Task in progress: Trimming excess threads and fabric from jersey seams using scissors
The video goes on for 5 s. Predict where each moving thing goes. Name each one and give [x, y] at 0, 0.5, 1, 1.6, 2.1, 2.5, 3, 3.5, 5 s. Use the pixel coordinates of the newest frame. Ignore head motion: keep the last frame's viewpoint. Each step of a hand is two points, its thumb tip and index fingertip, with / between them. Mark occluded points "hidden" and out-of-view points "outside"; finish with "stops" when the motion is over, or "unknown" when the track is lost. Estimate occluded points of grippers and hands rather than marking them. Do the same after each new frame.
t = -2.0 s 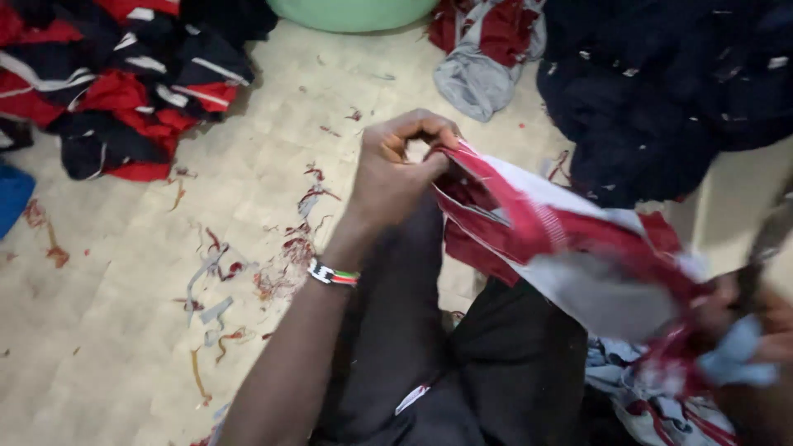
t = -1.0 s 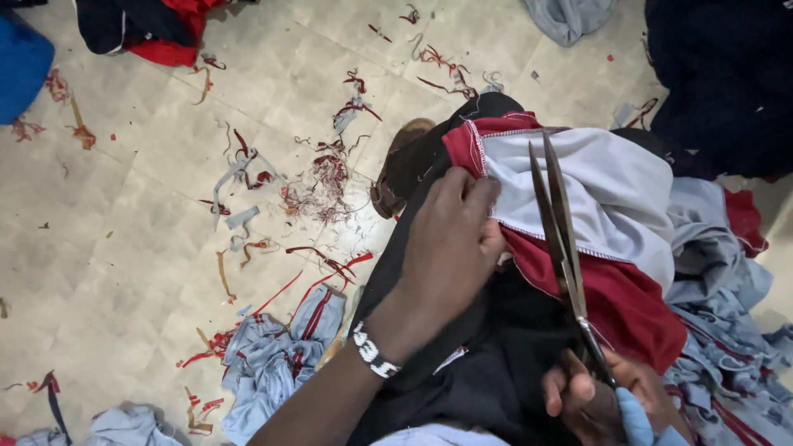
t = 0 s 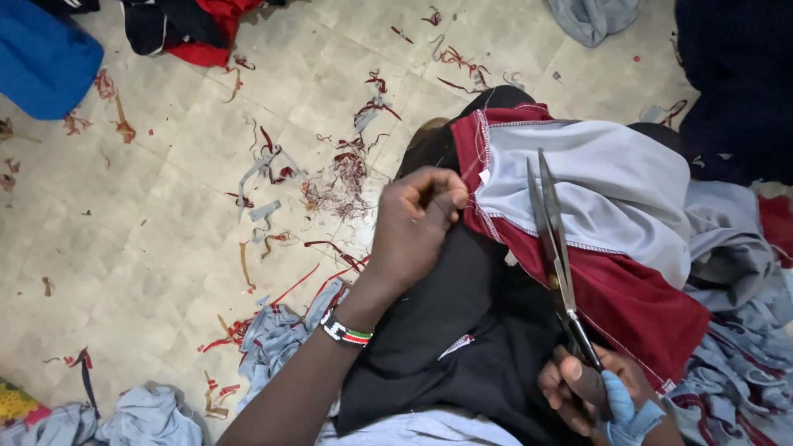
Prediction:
large metal scissors with blue-wrapped handle: [564, 287] [568, 323] [548, 312] [560, 326] [563, 323] [579, 329] [560, 322] [553, 332] [551, 317]
left hand: [461, 201]/[468, 202] [460, 196]/[471, 198] [460, 202]/[469, 198] [456, 204]/[464, 198] [462, 215]/[475, 209] [477, 220]/[479, 219] [453, 217]/[461, 217] [349, 195]/[357, 196] [473, 220]/[477, 124]
right hand: [569, 361]/[565, 370] [595, 419]/[591, 414] [565, 418]/[571, 410] [588, 435]/[584, 413] [599, 424]/[583, 409] [619, 430]/[596, 412] [595, 429]/[590, 422] [589, 434]/[579, 423] [591, 419]/[560, 394]

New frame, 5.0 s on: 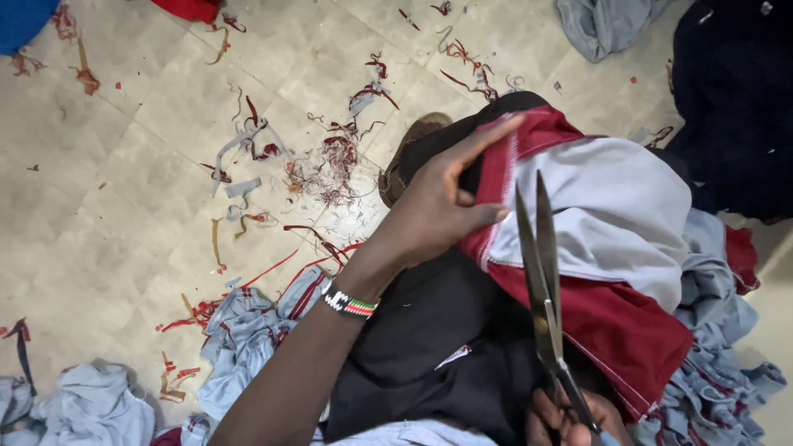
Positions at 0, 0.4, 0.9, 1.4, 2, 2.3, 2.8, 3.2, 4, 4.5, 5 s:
maroon and light grey jersey: [592, 245] [589, 250] [592, 254] [588, 251] [585, 248] [591, 247] [610, 219] [622, 222] [563, 228] [596, 229] [590, 235]
large metal scissors with blue-wrapped handle: [548, 322] [534, 318] [537, 318] [552, 337] [520, 318] [574, 299] [583, 182] outside [631, 59] [574, 264] [517, 267]
left hand: [499, 220]/[520, 118] [498, 196]/[492, 161] [478, 191]/[486, 194] [432, 186]/[438, 180] [392, 223]/[399, 216] [301, 196]/[309, 187] [476, 157]/[510, 94] [521, 164]/[550, 126] [511, 157]/[515, 163] [491, 145]/[500, 144] [484, 147]/[490, 149]
right hand: [580, 426]/[548, 398] [565, 387]/[552, 401] [566, 405]/[547, 411] [586, 437]/[566, 411] [554, 408]/[547, 412] [539, 400]/[562, 391] [525, 264]/[552, 245] [720, 157]/[734, 164] [558, 134]/[579, 155] [601, 349]/[593, 352] [545, 352]/[535, 365]

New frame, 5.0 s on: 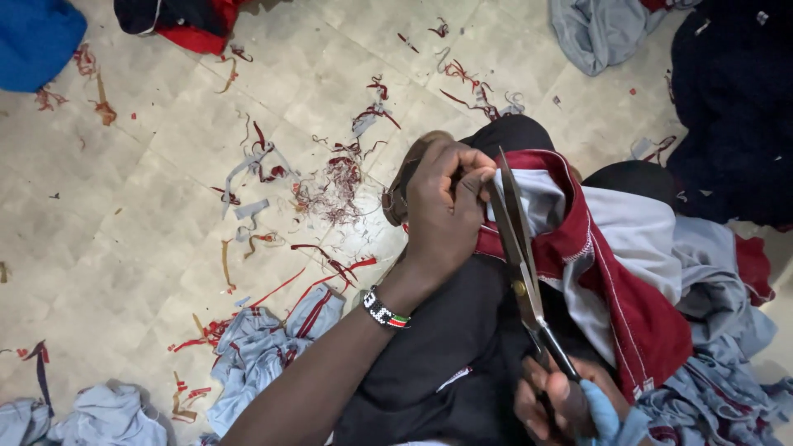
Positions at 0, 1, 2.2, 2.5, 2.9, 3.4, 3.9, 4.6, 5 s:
maroon and light grey jersey: [595, 254] [642, 247] [614, 191] [611, 180] [616, 174] [620, 174] [602, 201] [599, 204] [597, 207]
large metal scissors with blue-wrapped handle: [525, 287] outside [617, 106] [610, 102] [610, 104] [611, 102] [551, 228] [528, 257] [504, 220]
left hand: [485, 174]/[490, 176] [547, 199]/[554, 178] [513, 171]/[514, 169] [487, 163]/[494, 168] [506, 168]/[502, 166] [476, 154]/[485, 159] [471, 165]/[479, 161] [471, 171]/[467, 169] [475, 182]/[472, 180]
right hand: [558, 373]/[548, 387] [712, 283]/[729, 253] [555, 191]/[584, 187] [555, 189]/[582, 185] [551, 190]/[575, 185] [551, 187]/[581, 190] [562, 323]/[566, 313] [561, 340]/[550, 339] [519, 304]/[516, 315]

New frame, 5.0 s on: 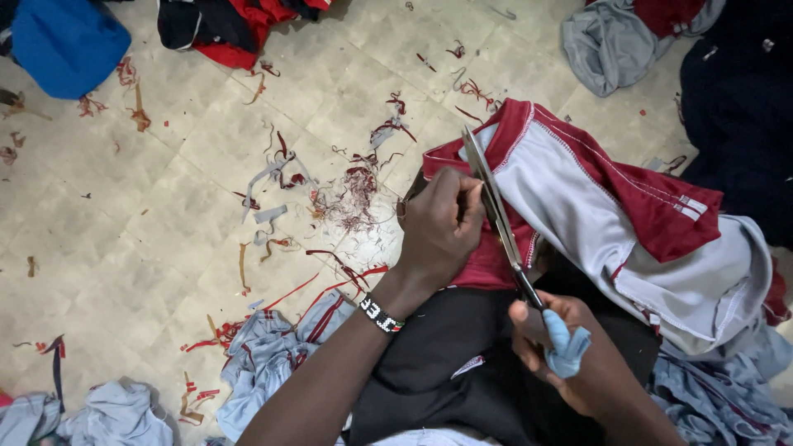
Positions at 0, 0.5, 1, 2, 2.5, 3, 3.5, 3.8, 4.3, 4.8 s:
maroon and light grey jersey: [597, 223] [617, 219] [618, 213] [591, 208] [614, 199] [614, 208] [599, 204] [583, 250] [599, 259] [570, 254]
large metal scissors with blue-wrapped handle: [506, 233] [696, 216] [700, 223] [602, 141] outside [661, 186] [703, 182] [612, 260] [572, 284] [606, 303]
left hand: [477, 194]/[473, 192] [410, 200]/[395, 158] [471, 236]/[488, 224] [504, 222]/[492, 218] [495, 212]/[481, 209] [520, 200]/[514, 208] [467, 227]/[459, 159] [430, 275]/[425, 270] [540, 161]/[548, 154] [397, 160]/[377, 195]
right hand: [517, 315]/[516, 326] [633, 294]/[658, 289] [647, 298]/[683, 302] [588, 221]/[606, 207] [703, 227]/[744, 229] [598, 273]/[626, 267] [617, 272]/[644, 269] [599, 316]/[579, 344] [585, 359]/[570, 377] [579, 412]/[603, 399]

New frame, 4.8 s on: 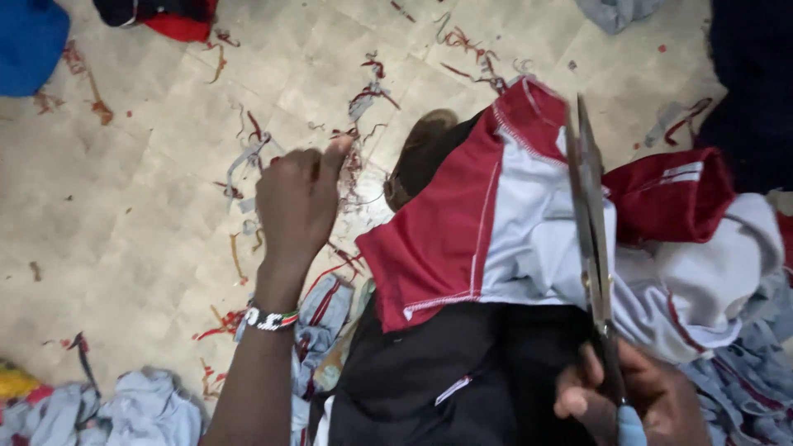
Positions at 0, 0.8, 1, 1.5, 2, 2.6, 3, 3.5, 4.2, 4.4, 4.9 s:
maroon and light grey jersey: [558, 229] [584, 209] [575, 197] [596, 215] [600, 214] [605, 212] [603, 211] [608, 211] [605, 217] [605, 212] [609, 210]
large metal scissors with blue-wrapped handle: [597, 282] [547, 196] [589, 190] [527, 244] [522, 248] [522, 249] [518, 248] [530, 284] [526, 283] [530, 295] [543, 313]
left hand: [345, 146]/[332, 185] [400, 260]/[400, 205] [408, 220]/[404, 113] [451, 202]/[466, 110] [484, 202]/[495, 169] [463, 178]/[467, 177] [478, 173]/[477, 163] [462, 166]/[465, 167] [456, 196]/[475, 170] [464, 196]/[479, 180] [457, 190]/[475, 174]
right hand: [565, 401]/[591, 386] [500, 282]/[518, 267] [531, 281]/[555, 265] [528, 326]/[520, 331] [540, 324]/[519, 339] [539, 319]/[544, 356] [534, 318]/[523, 339] [566, 362]/[549, 376] [561, 357]/[551, 380] [579, 379]/[558, 401] [604, 403]/[571, 417]

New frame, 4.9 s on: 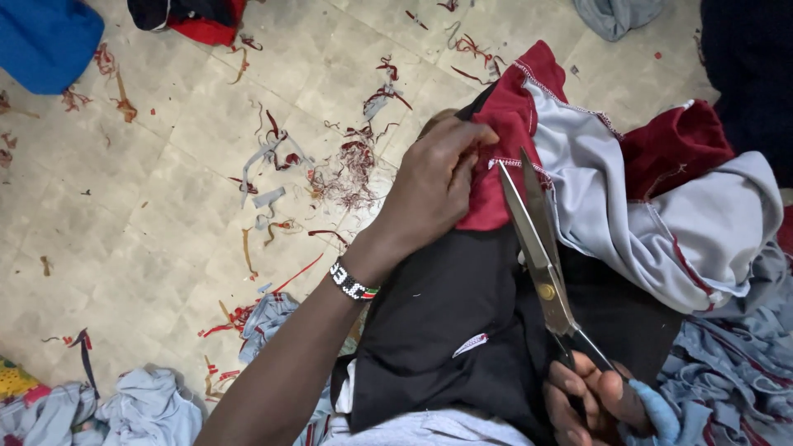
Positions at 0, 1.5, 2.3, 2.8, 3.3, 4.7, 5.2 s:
large metal scissors with blue-wrapped handle: [550, 292] [517, 278] [521, 274] [537, 290] [538, 289] [528, 276] [537, 260]
left hand: [471, 164]/[489, 147] [466, 167]/[471, 167] [457, 169]/[463, 162] [458, 163]/[466, 163] [480, 160]/[482, 154] [473, 158]/[469, 152] [448, 157]/[454, 153]
right hand: [612, 375]/[579, 392] [555, 350]/[547, 371] [537, 358]/[531, 369] [579, 374]/[561, 385] [585, 377]/[562, 389] [550, 360]/[543, 366] [541, 361]/[546, 350]

